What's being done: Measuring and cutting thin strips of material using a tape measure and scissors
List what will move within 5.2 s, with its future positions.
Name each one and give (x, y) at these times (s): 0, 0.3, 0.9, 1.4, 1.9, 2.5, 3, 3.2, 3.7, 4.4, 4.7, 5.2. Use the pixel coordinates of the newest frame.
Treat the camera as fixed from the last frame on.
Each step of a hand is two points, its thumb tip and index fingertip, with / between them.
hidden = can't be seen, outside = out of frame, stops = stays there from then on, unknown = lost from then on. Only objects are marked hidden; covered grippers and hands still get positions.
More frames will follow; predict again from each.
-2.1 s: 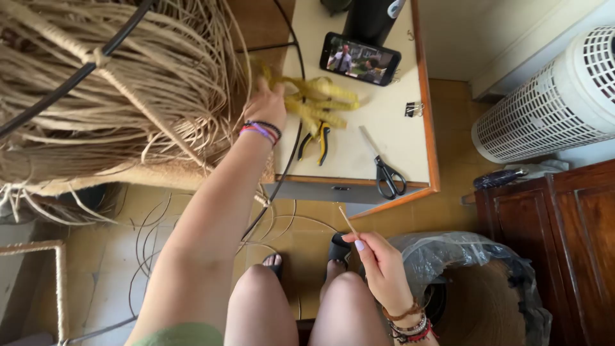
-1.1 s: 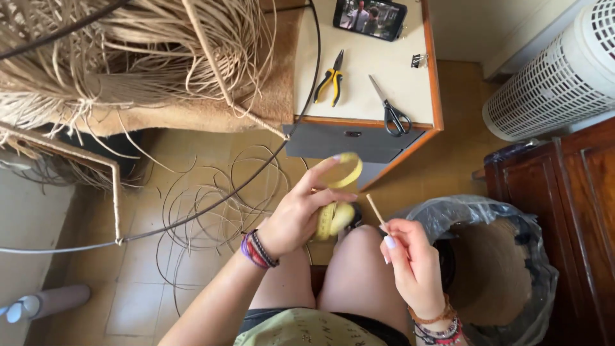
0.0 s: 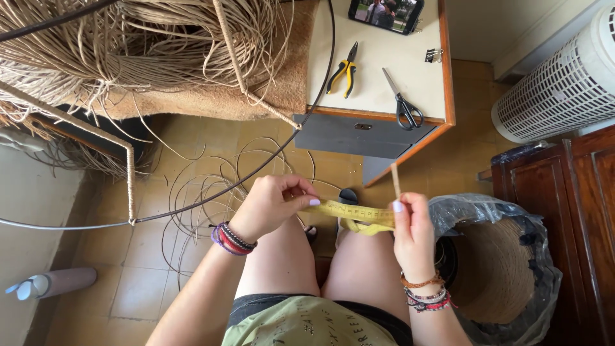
yellow tape measure: (357, 215) (353, 207) (348, 208) (353, 210) (325, 197) (266, 186) (345, 198) (339, 211) (371, 214) (315, 183) (318, 183) (381, 209)
thin tan cord strand: (396, 182) (362, 200) (364, 215) (359, 211) (323, 191) (281, 192) (344, 200) (336, 204) (372, 215) (306, 196) (297, 191) (367, 212)
left hand: (317, 202)/(315, 196) (355, 210)/(350, 202) (354, 209)/(357, 185) (356, 202)/(353, 201) (242, 142)/(240, 146) (351, 218)/(344, 213) (269, 160)/(261, 159) (277, 169)/(268, 153) (356, 210)/(348, 201) (396, 233)/(387, 227) (379, 223)/(373, 220) (330, 198)/(323, 198)
right hand: (403, 203)/(402, 199) (374, 219)/(372, 223) (374, 226)/(377, 233) (369, 230)/(369, 231) (402, 239)/(395, 253) (354, 222)/(354, 236) (424, 235)/(415, 243) (403, 233)/(394, 239) (403, 230)/(393, 230) (409, 242)/(401, 246) (414, 226)/(401, 233) (430, 233)/(419, 238)

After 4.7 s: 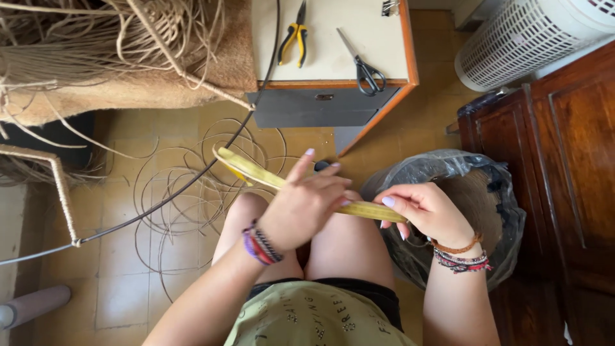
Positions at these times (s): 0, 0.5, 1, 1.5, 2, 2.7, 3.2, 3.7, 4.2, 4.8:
yellow tape measure: (269, 179) (342, 198) (340, 196) (336, 194) (339, 194) (241, 169) stops
thin tan cord strand: (259, 181) (337, 191) (338, 189) (337, 187) (317, 188) (255, 175) (344, 187) (335, 192) (330, 188) (335, 172)
left hand: (351, 202)/(344, 199) (296, 182)/(289, 183) (271, 174)/(266, 177) (259, 168)/(254, 172) (316, 193)/(314, 181) (348, 189)/(354, 202) (341, 186)/(339, 184) (330, 177)/(330, 177) (240, 145)/(217, 120) (230, 167)/(243, 162)
right hand: (386, 200)/(374, 208) (402, 204)/(393, 209) (409, 206)/(400, 210) (411, 207)/(401, 208) (378, 200)/(367, 195) (352, 187)/(347, 184) (350, 194)/(344, 215) (347, 205)/(341, 212) (402, 204)/(396, 212) (429, 193)/(417, 192)

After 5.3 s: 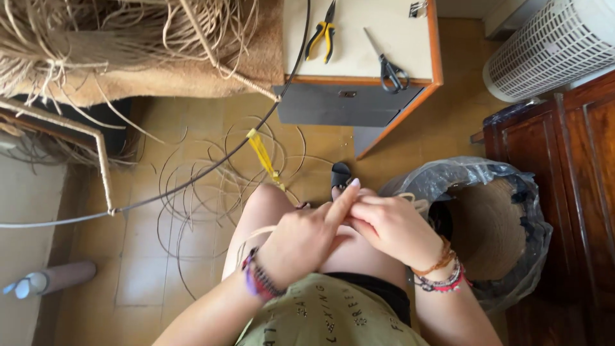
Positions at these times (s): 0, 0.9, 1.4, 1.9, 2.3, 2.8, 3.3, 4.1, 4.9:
thin tan cord strand: (341, 223) (260, 248) (330, 225) (349, 197) (359, 202) (314, 213) (307, 215) (144, 280) (346, 218)
left hand: (348, 231)/(353, 186) (342, 255)/(338, 240) (339, 246)/(337, 209) (351, 207)/(362, 206) (364, 212)/(360, 241) (266, 156)/(283, 171) (272, 195)/(238, 161) (340, 246)/(341, 197) (322, 226)/(328, 218)
right hand: (350, 219)/(345, 218) (348, 246)/(354, 254) (346, 226)/(346, 228) (352, 192)/(340, 188) (366, 194)/(354, 193) (329, 227)/(327, 234) (364, 227)/(359, 229) (340, 234)/(336, 236) (374, 206)/(367, 214)

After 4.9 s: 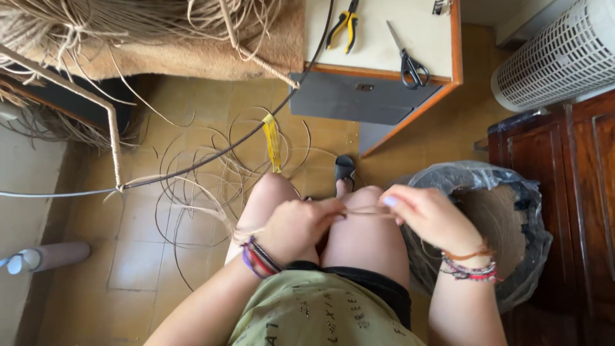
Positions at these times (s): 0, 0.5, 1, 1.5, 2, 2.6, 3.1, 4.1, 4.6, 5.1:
yellow tape measure: (272, 142) (272, 142) (272, 142) (272, 140) (276, 136) (271, 186) (332, 210) (359, 214) (344, 212) (347, 186)
thin tan cord strand: (360, 210) (341, 201) (317, 198) (296, 189) (299, 181) (334, 167) (362, 162) (335, 165) (349, 157) (347, 156)
left hand: (335, 217)/(342, 209) (307, 208)/(306, 208) (281, 210)/(280, 208) (261, 121)/(264, 116) (272, 120)/(267, 113) (368, 236)/(376, 231) (319, 216)/(320, 213) (344, 228)/(341, 223) (286, 214)/(273, 211) (304, 198)/(321, 201)
right hand: (391, 200)/(382, 207) (384, 206)/(378, 207) (361, 203)/(354, 203) (351, 189)/(343, 190) (358, 187)/(351, 186) (375, 188)/(366, 185) (399, 183)/(393, 180) (389, 190)/(380, 185) (408, 189)/(404, 185) (399, 189)/(394, 185)

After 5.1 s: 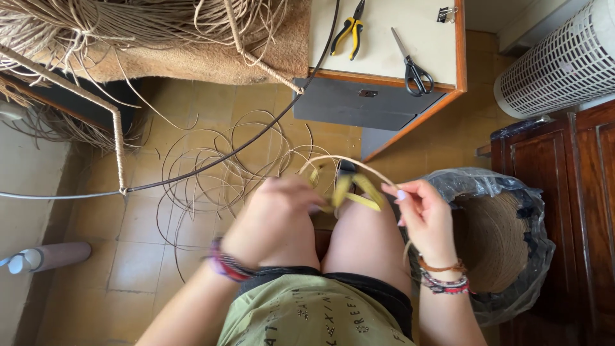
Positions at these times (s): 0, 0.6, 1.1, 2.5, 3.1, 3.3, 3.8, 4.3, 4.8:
yellow tape measure: (351, 192) (308, 177) (305, 175) (360, 225) (336, 211) (283, 199) (361, 215) (351, 211) (347, 210)
thin tan cord strand: (351, 161) (322, 168) (310, 181) (264, 184) (327, 206) (282, 205) (353, 205) (350, 205) (347, 205)
left hand: (307, 203)/(324, 207) (366, 205)/(367, 203) (363, 197)/(366, 203) (357, 214)/(354, 212) (277, 188)/(284, 168) (373, 227)/(363, 220) (311, 202)/(300, 207) (295, 199)/(282, 206) (287, 195)/(269, 204)
right hand: (403, 195)/(398, 191) (374, 199)/(368, 191) (367, 200)/(361, 193) (369, 220)/(363, 228) (400, 221)/(394, 228) (374, 225)/(372, 234) (416, 219)/(407, 223) stops

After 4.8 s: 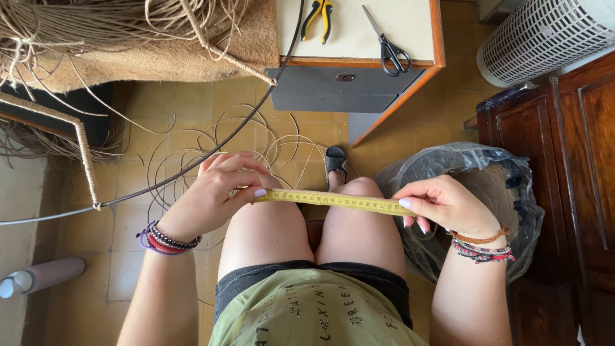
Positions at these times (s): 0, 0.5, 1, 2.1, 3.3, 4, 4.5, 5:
yellow tape measure: (332, 200) (330, 200) (357, 208) (340, 123) (340, 123) (340, 123) hidden hidden
thin tan cord strand: (332, 195) (330, 195) (349, 203) (366, 110) (373, 133) (311, 130) (362, 130) (371, 124)
black-handled scissors: (387, 47) (387, 47) (387, 47) (385, 43) (365, 157) (376, 148) (370, 47) (377, 21)
left hand: (267, 192)/(250, 203) (260, 188)/(245, 200) (357, 215)/(354, 202) (335, 118)/(338, 117) (349, 133)/(345, 135) (346, 146)/(355, 130) (344, 109)/(353, 109) (345, 102)/(354, 106)
right hand: (403, 204)/(393, 211) (403, 205)/(391, 213) (378, 208)/(371, 214) (391, 71)/(402, 42) (355, 196)/(354, 177) (363, 182)/(358, 172) (373, 69)/(383, 56) (353, 87)/(334, 88)

